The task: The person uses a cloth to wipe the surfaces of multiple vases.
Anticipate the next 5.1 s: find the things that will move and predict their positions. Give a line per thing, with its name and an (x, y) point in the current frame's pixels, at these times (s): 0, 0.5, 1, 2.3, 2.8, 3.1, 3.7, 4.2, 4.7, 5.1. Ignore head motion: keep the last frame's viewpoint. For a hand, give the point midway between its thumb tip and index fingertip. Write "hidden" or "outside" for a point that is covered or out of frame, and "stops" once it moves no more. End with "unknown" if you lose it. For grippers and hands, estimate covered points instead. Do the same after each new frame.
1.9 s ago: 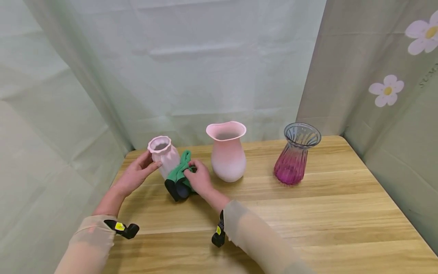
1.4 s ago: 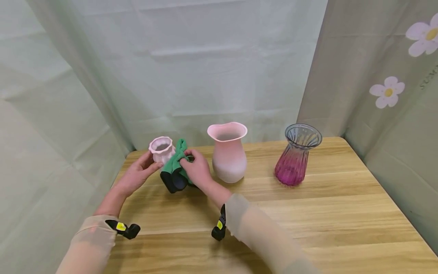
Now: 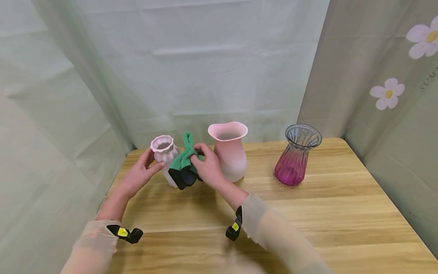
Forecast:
green and black cloth: (184, 164) (185, 164) (184, 165) (172, 162) (180, 172) (183, 178) (177, 167) (171, 159) (177, 170) (182, 177)
right hand: (183, 152) (184, 153) (182, 153) (169, 149) (178, 162) (181, 168) (176, 155) (169, 149) (176, 160) (179, 168)

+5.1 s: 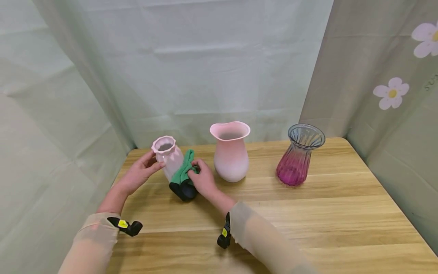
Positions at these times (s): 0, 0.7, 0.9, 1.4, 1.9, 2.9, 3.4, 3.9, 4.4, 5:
green and black cloth: (183, 177) (176, 166) (174, 161) (183, 161) (187, 164) (187, 164) (181, 162) (173, 160) (181, 172) (183, 173)
right hand: (181, 168) (174, 154) (172, 149) (183, 150) (188, 152) (186, 153) (181, 149) (169, 147) (179, 161) (179, 161)

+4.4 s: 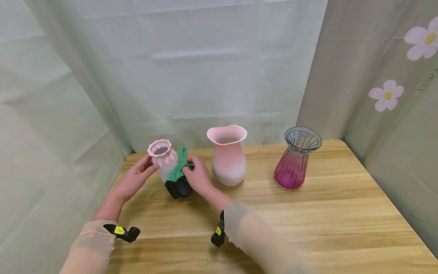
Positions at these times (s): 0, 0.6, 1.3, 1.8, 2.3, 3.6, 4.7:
green and black cloth: (179, 176) (180, 177) (169, 164) (177, 173) (181, 180) (171, 164) (182, 169)
right hand: (176, 165) (177, 165) (166, 153) (174, 165) (178, 171) (168, 155) (180, 158)

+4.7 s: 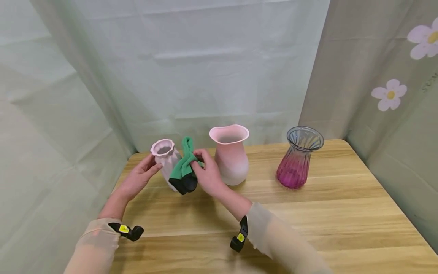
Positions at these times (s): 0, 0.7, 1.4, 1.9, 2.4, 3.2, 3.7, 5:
green and black cloth: (184, 168) (196, 182) (241, 193) (273, 187) (273, 189) (273, 190) (271, 191) (258, 163)
left hand: (153, 157) (152, 157) (153, 157) (153, 157) (142, 153) (161, 145) (207, 143) (218, 145)
right hand: (182, 158) (195, 172) (242, 187) (275, 181) (276, 183) (276, 184) (275, 184) (260, 155)

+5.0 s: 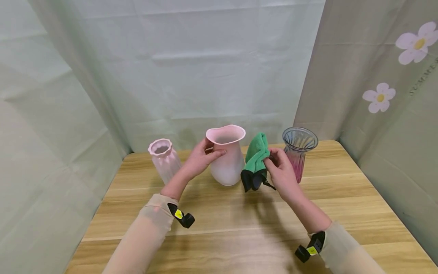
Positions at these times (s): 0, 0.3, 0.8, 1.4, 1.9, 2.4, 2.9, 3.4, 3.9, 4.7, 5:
green and black cloth: (255, 162) (245, 156) (239, 160) (240, 161) (246, 172) (242, 162) (240, 154) (241, 161) (245, 172) (241, 162) (240, 154)
right hand: (256, 155) (245, 145) (237, 145) (238, 147) (242, 162) (241, 151) (238, 141) (239, 149) (243, 164) (240, 149) (238, 141)

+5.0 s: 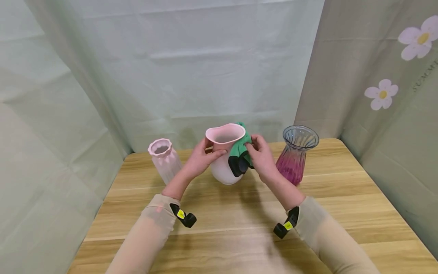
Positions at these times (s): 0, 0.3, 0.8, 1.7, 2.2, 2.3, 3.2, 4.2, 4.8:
green and black cloth: (240, 153) (238, 154) (246, 153) (254, 157) (253, 157) (253, 157) (237, 152) (242, 172) (241, 156)
right hand: (238, 140) (235, 141) (245, 142) (254, 149) (254, 149) (254, 149) (233, 141) (239, 164) (238, 147)

